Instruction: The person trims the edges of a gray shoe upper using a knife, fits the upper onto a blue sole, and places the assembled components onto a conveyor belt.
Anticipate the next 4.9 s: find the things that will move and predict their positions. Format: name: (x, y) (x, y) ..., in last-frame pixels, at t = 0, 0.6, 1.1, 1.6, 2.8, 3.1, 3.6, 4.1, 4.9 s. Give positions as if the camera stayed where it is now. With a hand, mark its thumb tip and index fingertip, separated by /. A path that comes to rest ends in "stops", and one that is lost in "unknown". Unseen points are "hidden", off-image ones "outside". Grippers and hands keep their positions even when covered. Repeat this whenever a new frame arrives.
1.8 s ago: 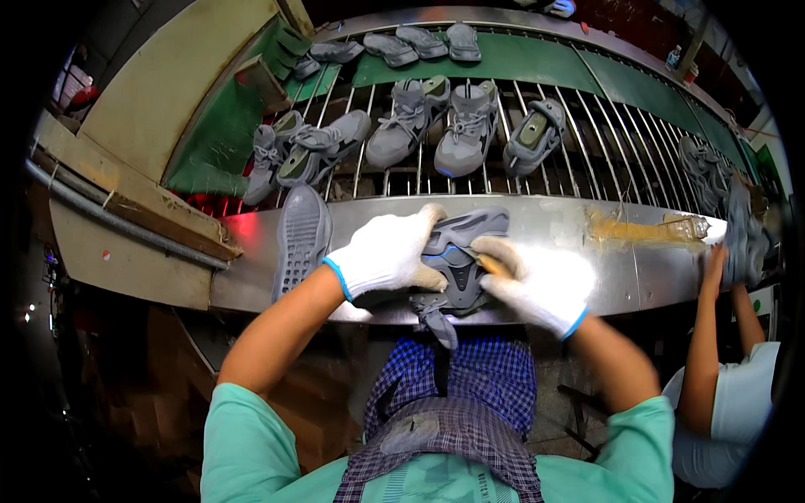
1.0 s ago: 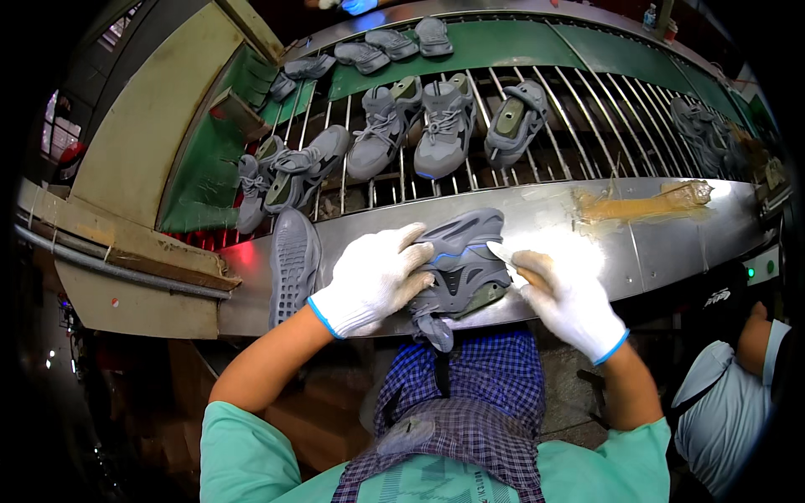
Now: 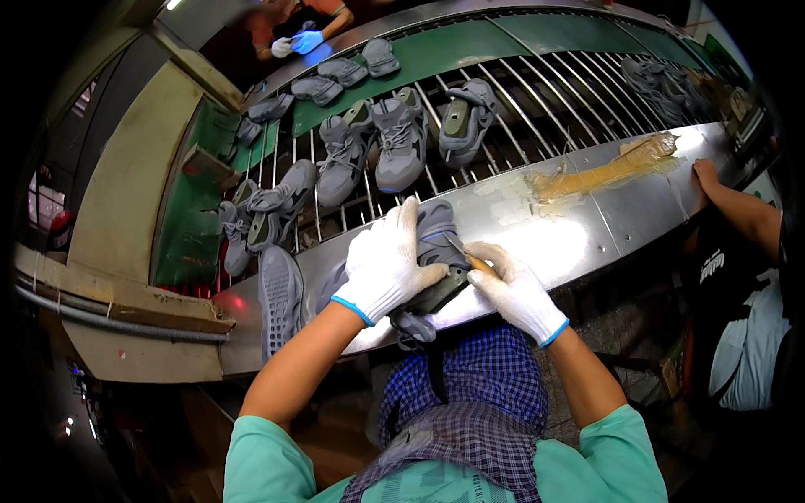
knife with yellow handle: (473, 260) (468, 266) (464, 258) (456, 257) (441, 265) (428, 262) (440, 267) (428, 277) (420, 262)
gray sneaker with blue line: (413, 270) (410, 270) (410, 268) (406, 273) (388, 270) (376, 279) stops
left hand: (440, 270)/(409, 199) (446, 258)/(421, 200) (436, 261)/(422, 191) (439, 266)/(444, 218) (374, 264)/(368, 240) (391, 243)/(377, 231) (397, 255)/(383, 235) (419, 284)/(388, 205) (418, 275)/(392, 221)
right hand: (474, 275)/(471, 250) (467, 281)/(461, 247) (463, 270)/(453, 246) (463, 268)/(457, 245) (457, 292)/(443, 259) (433, 273)/(423, 237) (446, 281)/(429, 248) (435, 301)/(422, 262) (438, 278)/(419, 251)

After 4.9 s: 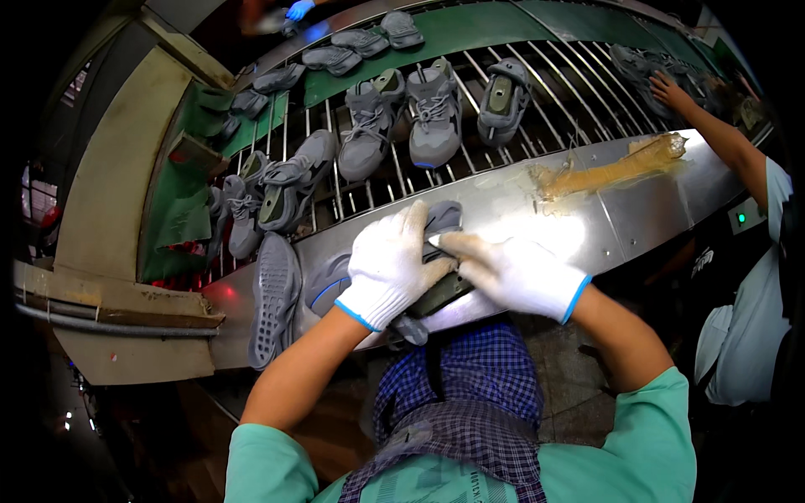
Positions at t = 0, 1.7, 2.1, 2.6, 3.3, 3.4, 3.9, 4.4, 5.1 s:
knife with yellow handle: (450, 248) (376, 296) (380, 281) (375, 288) (378, 298) (370, 298) (340, 288) (328, 302) (323, 299)
gray sneaker with blue line: (405, 268) (386, 268) (385, 264) (386, 268) (371, 275) (372, 274) (360, 269) (351, 267) (350, 267)
left hand: (444, 261)/(419, 202) (381, 281)/(381, 232) (379, 272)/(376, 230) (378, 272)/(375, 236) (361, 285)/(356, 243) (362, 288)/(358, 245) (353, 291)/(343, 250) (339, 301)/(327, 259) (334, 297)/(320, 260)
right hand: (470, 266)/(449, 236) (391, 294)/(390, 302) (398, 289)/(407, 275) (396, 291)/(403, 268) (403, 291)/(417, 306) (403, 288)/(406, 310) (384, 274)/(385, 301) (362, 292)/(356, 315) (345, 294)/(348, 311)

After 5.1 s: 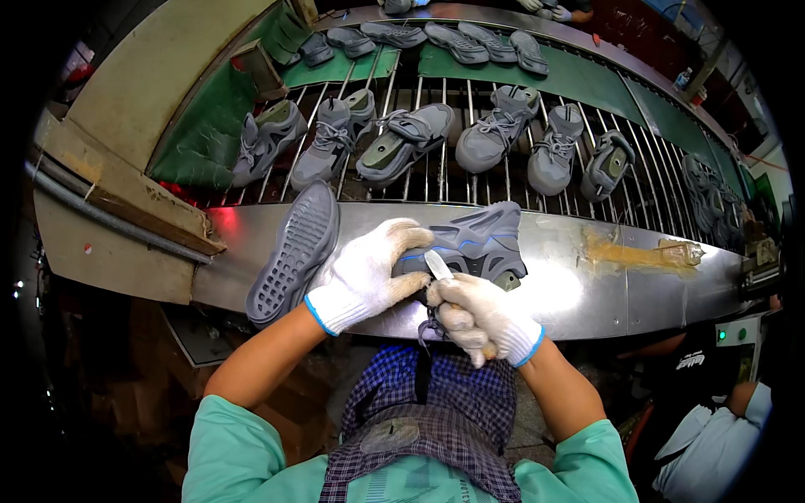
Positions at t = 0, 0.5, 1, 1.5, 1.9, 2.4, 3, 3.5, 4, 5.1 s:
knife with yellow handle: (447, 279) (408, 335) (468, 290) (467, 279) (459, 255) (460, 228) (560, 278) (559, 285) stops
gray sneaker with blue line: (453, 254) (449, 248) (434, 244) (436, 241) (436, 240) (459, 251) (448, 300) (402, 289) (403, 335) (481, 300)
left hand: (419, 278)/(422, 233) (410, 268)/(415, 235) (398, 260)/(388, 204) (426, 260)/(420, 199) (435, 252)/(429, 204) (442, 241)/(432, 209) (400, 287)/(408, 239) (360, 337)/(345, 307) (387, 332)/(367, 269) (371, 292)/(378, 249)
right hand: (438, 280)/(431, 298) (410, 346)/(400, 362) (461, 292)/(448, 296) (461, 271)/(443, 296) (453, 257)/(452, 271) (480, 243)/(491, 233) (554, 288)/(566, 278) (392, 303)/(400, 251) (408, 320)/(408, 291) (542, 302)/(516, 285)

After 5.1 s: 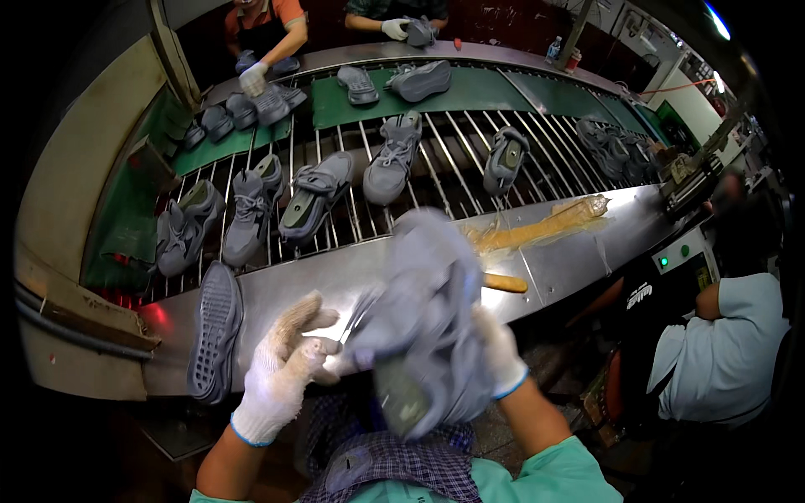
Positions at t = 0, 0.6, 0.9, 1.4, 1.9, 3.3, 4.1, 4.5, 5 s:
gray sneaker with blue line: (421, 321) (522, 111) stops
gray shoe upper on green last: (506, 160) (506, 156) (509, 153) (371, 414) (420, 391) (402, 448) (436, 441) (445, 434) (442, 424)
blue-gray sole with grid pattern: (215, 331) (215, 331) (215, 331) (215, 331) (209, 337) (363, 417) (376, 426) (388, 426) (402, 405)
left hand: (317, 339)/(313, 301) (292, 349)/(283, 332) (302, 341)/(294, 323) (372, 382)/(363, 342) (208, 281)/(191, 270) (388, 451)/(383, 385) (379, 416)/(425, 385) (407, 393)/(442, 364) (396, 424)/(405, 377)
right hand: (472, 303)/(446, 297) (502, 159)/(518, 165) (534, 164)/(519, 166) (456, 332)/(435, 314) (448, 365)/(417, 373) (439, 413)/(413, 410) (462, 399)/(430, 399) (467, 388)/(429, 387) (461, 402)/(428, 403)

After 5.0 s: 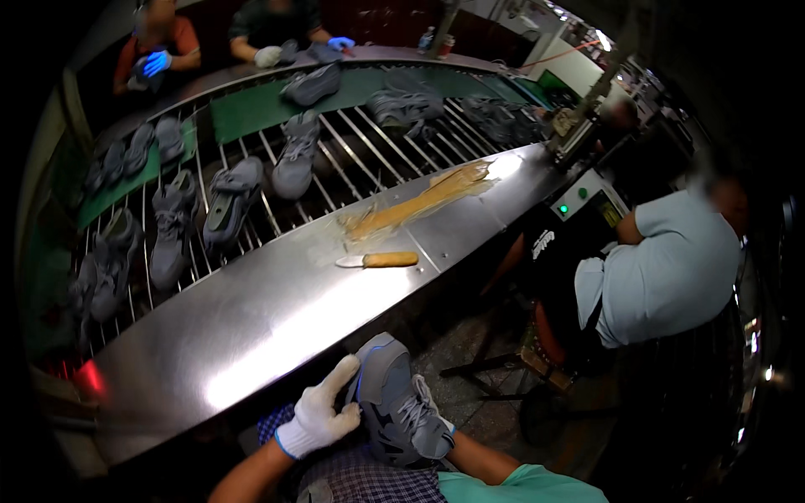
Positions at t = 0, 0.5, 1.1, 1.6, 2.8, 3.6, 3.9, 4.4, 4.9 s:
gray shoe upper on green last: (398, 400) (354, 368) hidden hidden (298, 386) (368, 396) (358, 401) (301, 401) (240, 471)
blue-gray sole with grid pattern: (351, 390) (246, 451) hidden hidden (238, 399) (272, 412) (249, 419) (200, 410) (258, 428)
left hand: (353, 408)/(344, 357) (269, 467)/(224, 413) outside/(130, 501) (138, 445)/(145, 443) (220, 452)/(184, 428) (290, 422)/(276, 375) (277, 411)/(271, 366) (269, 420)/(205, 336) (220, 451)/(192, 367)
right hand: (409, 375)/(377, 387) (358, 348)/(334, 366) (228, 310)/(238, 334) (214, 302)/(230, 326) (303, 348)/(275, 368) (370, 371)/(335, 381) (355, 373)/(324, 384) (322, 374)/(300, 383) (311, 455)/(275, 416)

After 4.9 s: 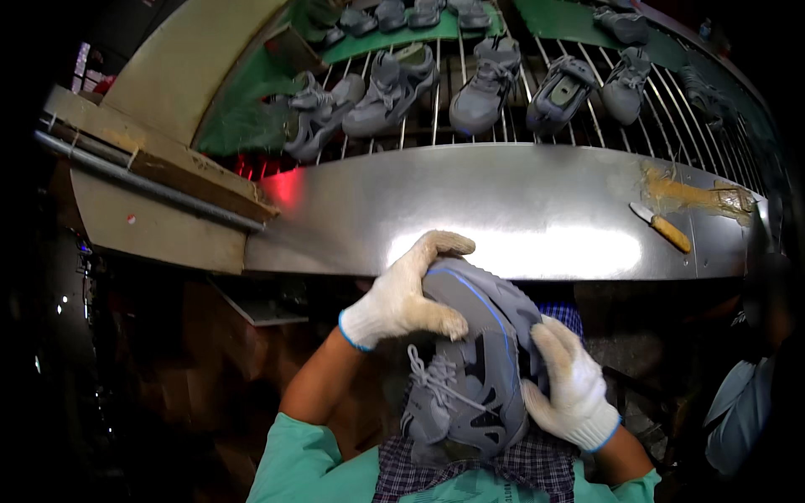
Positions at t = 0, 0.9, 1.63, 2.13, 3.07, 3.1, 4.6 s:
gray shoe upper on green last: (463, 365) (479, 359) (459, 337) (460, 346) (467, 360) (470, 364) (459, 355)
blue-gray sole with grid pattern: (522, 333) (549, 349) (522, 318) (521, 346) (541, 367) (542, 372) (531, 363)
left hand: (467, 340)/(464, 242) (502, 324)/(474, 215) (482, 243)/(473, 249) (486, 234)/(471, 248) (446, 235)/(459, 206) (443, 237)/(457, 202) (447, 335)/(455, 299)
right hand: (530, 379)/(537, 328) (502, 260)/(490, 206) (510, 270)/(499, 236) (506, 318)/(492, 262) (478, 263)/(485, 242) (469, 259)/(479, 234) (565, 370)/(552, 363)

